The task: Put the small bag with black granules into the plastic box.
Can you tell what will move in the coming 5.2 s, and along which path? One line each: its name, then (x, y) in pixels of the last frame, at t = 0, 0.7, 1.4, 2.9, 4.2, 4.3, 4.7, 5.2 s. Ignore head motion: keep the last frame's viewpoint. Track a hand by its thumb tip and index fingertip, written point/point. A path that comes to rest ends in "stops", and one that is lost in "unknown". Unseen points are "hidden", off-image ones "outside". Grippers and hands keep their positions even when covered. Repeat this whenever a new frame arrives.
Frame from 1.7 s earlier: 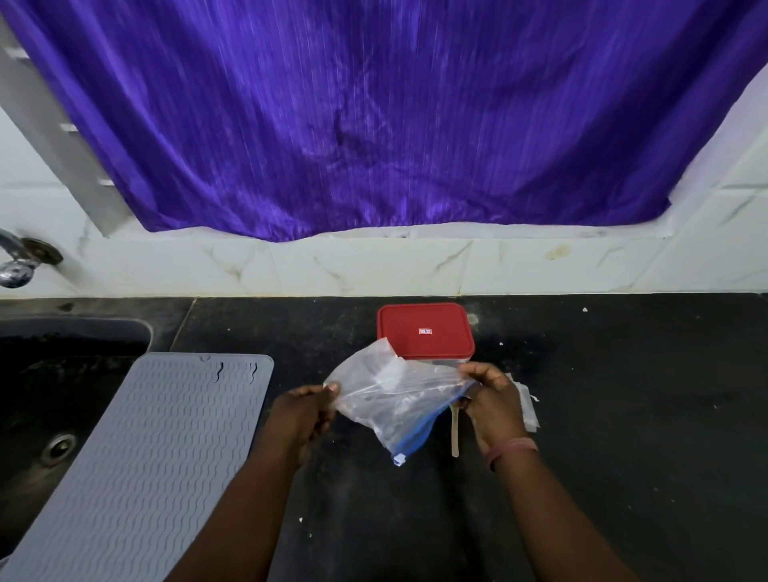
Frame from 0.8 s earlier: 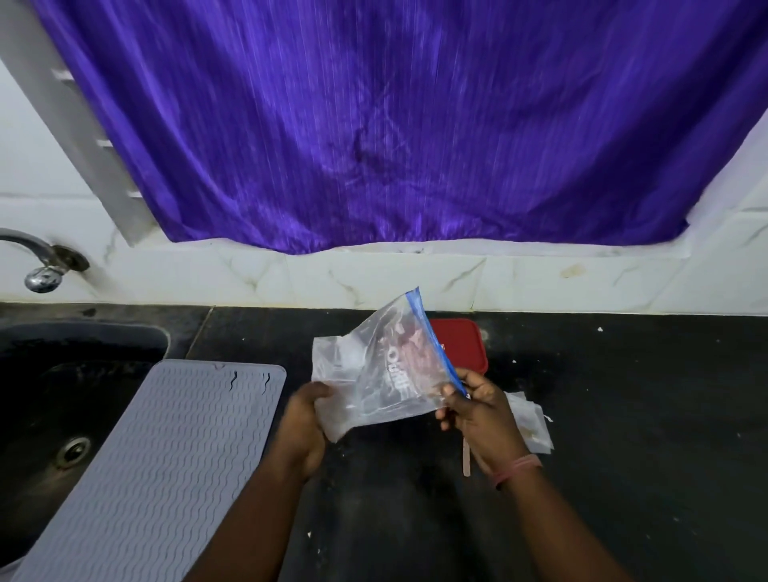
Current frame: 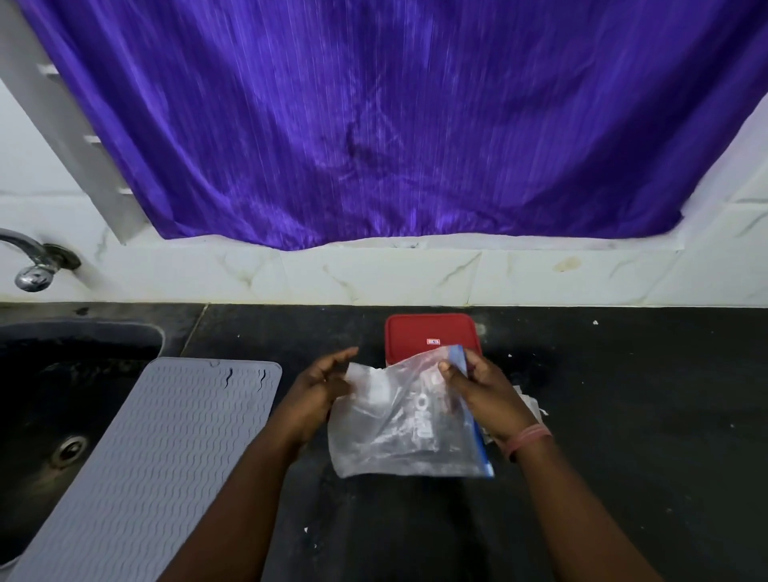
clear zip bag with blue seal: (408, 418) (401, 417) (388, 419) (397, 449) (375, 442) (379, 445) (370, 438) (375, 419)
left hand: (351, 382)/(360, 349) (324, 344)/(346, 386) (356, 382)/(374, 376) (379, 396)/(375, 408) (357, 392)/(374, 390) (356, 391)/(369, 382) (360, 388)/(360, 380) (353, 369)/(357, 372)
right hand: (441, 363)/(435, 363) (461, 342)/(463, 377) (419, 359)/(417, 339) (416, 365)/(417, 359) (364, 370)/(355, 343) (359, 374)/(348, 360) (360, 372)/(360, 365) (374, 374)/(374, 368)

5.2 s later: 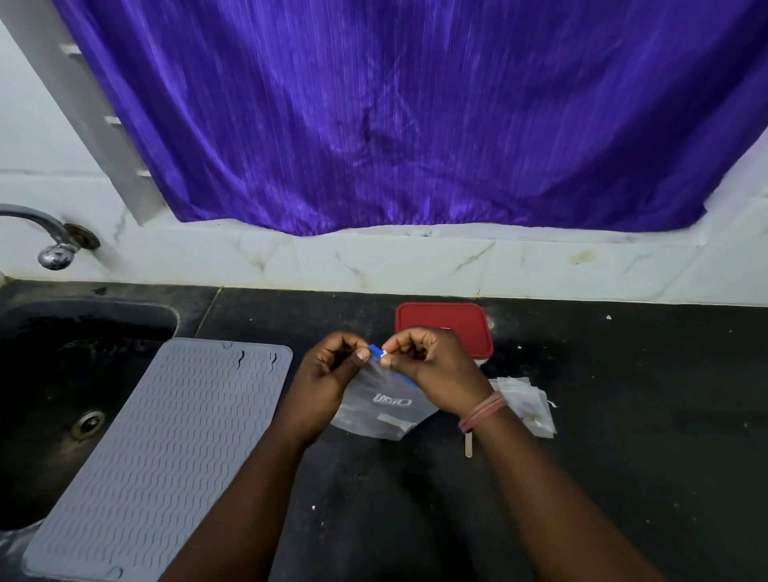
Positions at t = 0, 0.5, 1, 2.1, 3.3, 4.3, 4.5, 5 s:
clear zip bag with blue seal: (384, 402) (366, 398) (355, 419) (365, 412) (385, 419) (373, 409) (363, 391) (333, 385)
left hand: (364, 352)/(368, 355) (324, 332)/(329, 338) (306, 350)/(314, 355) (375, 347)/(381, 347) (384, 348)/(389, 347) (365, 338)/(346, 345) (334, 353)/(337, 366) (310, 329)/(315, 343)
right hand: (384, 358)/(385, 352) (428, 362)/(429, 355) (398, 363)/(397, 349) (390, 362)/(389, 342) (397, 341)/(389, 356) (404, 343)/(399, 342) (401, 336)/(396, 335) (372, 376)/(367, 342)

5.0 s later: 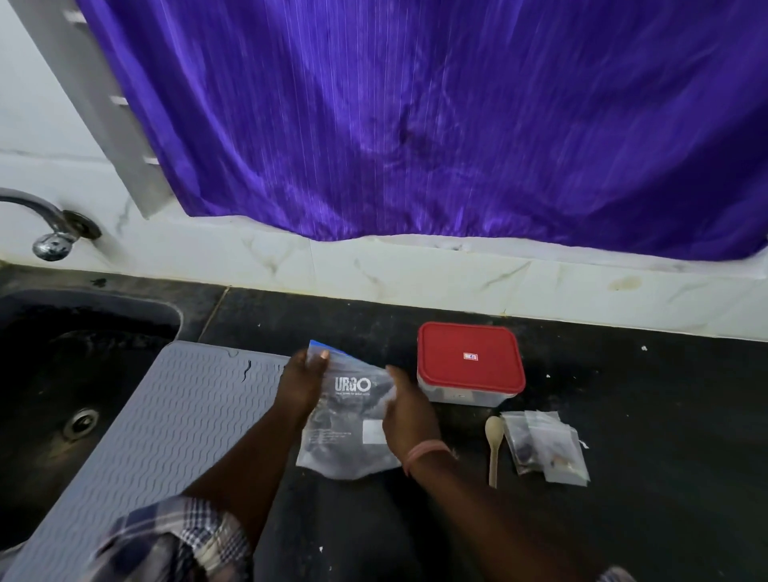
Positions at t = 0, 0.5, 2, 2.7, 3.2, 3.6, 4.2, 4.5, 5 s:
clear zip bag with blue seal: (348, 412) (357, 399) (345, 400) stops
red plastic lid: (470, 356) (470, 356) (483, 363) (572, 358) (558, 371) stops
small bag with yellowish bits: (560, 454) (560, 454) (560, 454) (560, 454) (560, 454) (559, 441) (540, 369) (465, 358) (452, 382)
left hand: (326, 348)/(331, 362) (355, 411)/(352, 373) (428, 394)/(433, 392) (424, 372)/(426, 384) (476, 413)/(477, 422) (543, 450)/(530, 449) (493, 394)/(502, 400) (436, 354)/(437, 355) (434, 370)/(430, 352)
right hand: (392, 405)/(388, 365) (385, 414)/(386, 378) (444, 383)/(447, 391) (610, 349)/(610, 352) (600, 407)/(586, 409) (552, 453)/(564, 456) (539, 369)/(541, 367) (465, 355)/(470, 358) (457, 358)/(467, 352)

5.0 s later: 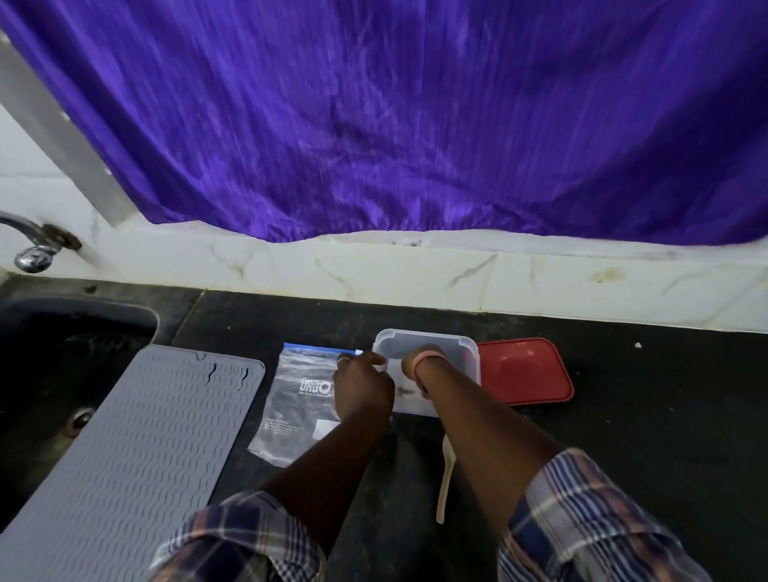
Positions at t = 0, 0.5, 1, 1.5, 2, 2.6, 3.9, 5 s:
small bag with black granules: (513, 452) (522, 445) (535, 442) (446, 368) (423, 382) (445, 391) stops
small bag with dark brown pieces: hidden hidden hidden hidden hidden (518, 455) (421, 362) hidden
small bag with dark seeds: hidden hidden hidden hidden hidden (491, 473) hidden (503, 448)
left hand: (380, 374)/(379, 355) (516, 419)/(520, 420) (514, 449)/(507, 432) (407, 378)/(407, 364) (384, 373)/(385, 363) (483, 414)/(488, 418) (386, 356)/(383, 366) (496, 441)/(492, 444)
right hand: (410, 361)/(426, 353) (538, 431)/(552, 441) (538, 458)/(537, 461) (455, 365)/(461, 364) (433, 380)/(434, 376) (523, 427)/(533, 431) (429, 356)/(427, 369) (496, 453)/(512, 457)

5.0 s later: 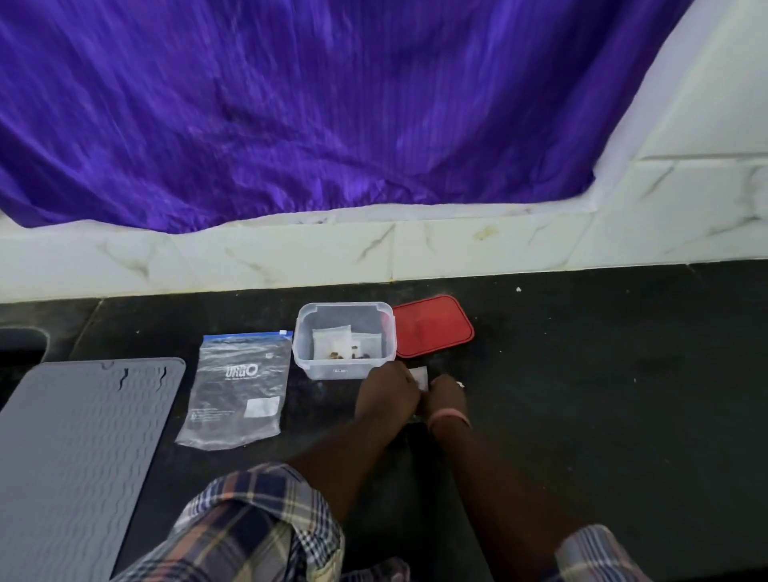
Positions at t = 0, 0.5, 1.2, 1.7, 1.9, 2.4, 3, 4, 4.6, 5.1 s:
red plastic lid: (432, 325) (432, 325) (432, 325) (432, 325) (432, 325) (432, 325) (432, 325) (432, 325) (433, 320) (448, 335)
small bag with dark seeds: (419, 386) (441, 351) (364, 322) (347, 336) (352, 337) (365, 339) stops
small bag with light brown spice: hidden (405, 408) (405, 408) (405, 408) (405, 408) (405, 408) (414, 380) (334, 332) (331, 344) (331, 344)
left hand: (410, 377)/(407, 382) (420, 361)/(423, 371) (332, 331)/(327, 335) (327, 342)/(318, 345) (332, 332)/(332, 336) (398, 366)/(406, 372) (411, 393)/(416, 396) (313, 340)/(313, 342) (305, 345)/(301, 325) (304, 359)/(295, 337)
right hand: (414, 393)/(428, 394) (436, 355)/(434, 353) (363, 320)/(378, 316) (351, 333)/(363, 327) (361, 308)/(365, 305) (434, 365)/(444, 369) (419, 384)/(419, 389) (346, 324)/(350, 330) (421, 328)/(424, 327) (434, 355)/(429, 344)

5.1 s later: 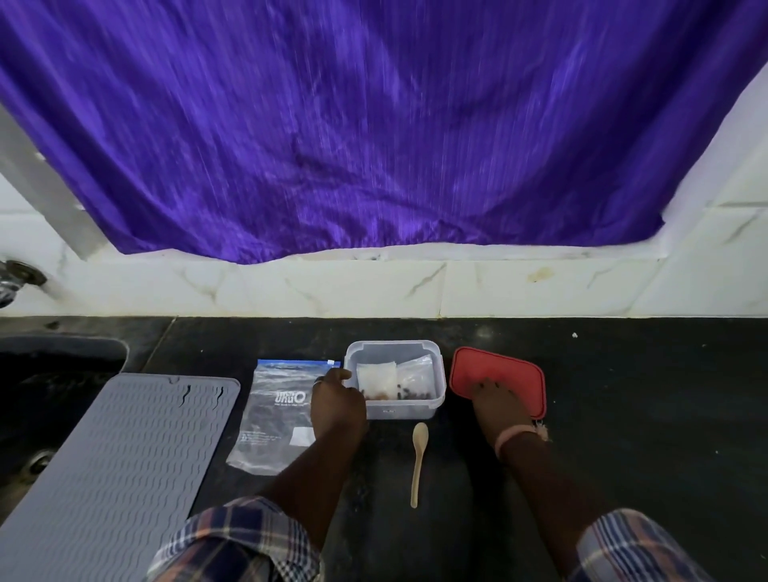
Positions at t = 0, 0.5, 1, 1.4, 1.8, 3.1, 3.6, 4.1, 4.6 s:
red plastic lid: (498, 380) (484, 368) (399, 293) (383, 365) (395, 371) stops
small wooden spoon: (418, 463) (418, 463) (418, 463) (418, 463) (418, 463) (418, 463) (418, 463) (448, 438) (457, 399)
left hand: (352, 393)/(344, 370) (349, 379)/(354, 362) (386, 347)/(396, 351) (338, 383)/(341, 373) (348, 384)/(347, 372) (374, 383)/(355, 347) (376, 381)/(357, 344) (376, 401)/(358, 367) (376, 388)/(361, 365)
right hand: (483, 400)/(476, 387) (475, 333)/(477, 347) (430, 299)/(427, 301) (435, 369)/(430, 372) (442, 386)/(446, 377) (436, 367)/(444, 341) (442, 374)/(456, 361) (444, 450)/(454, 450) (450, 408)/(462, 408)

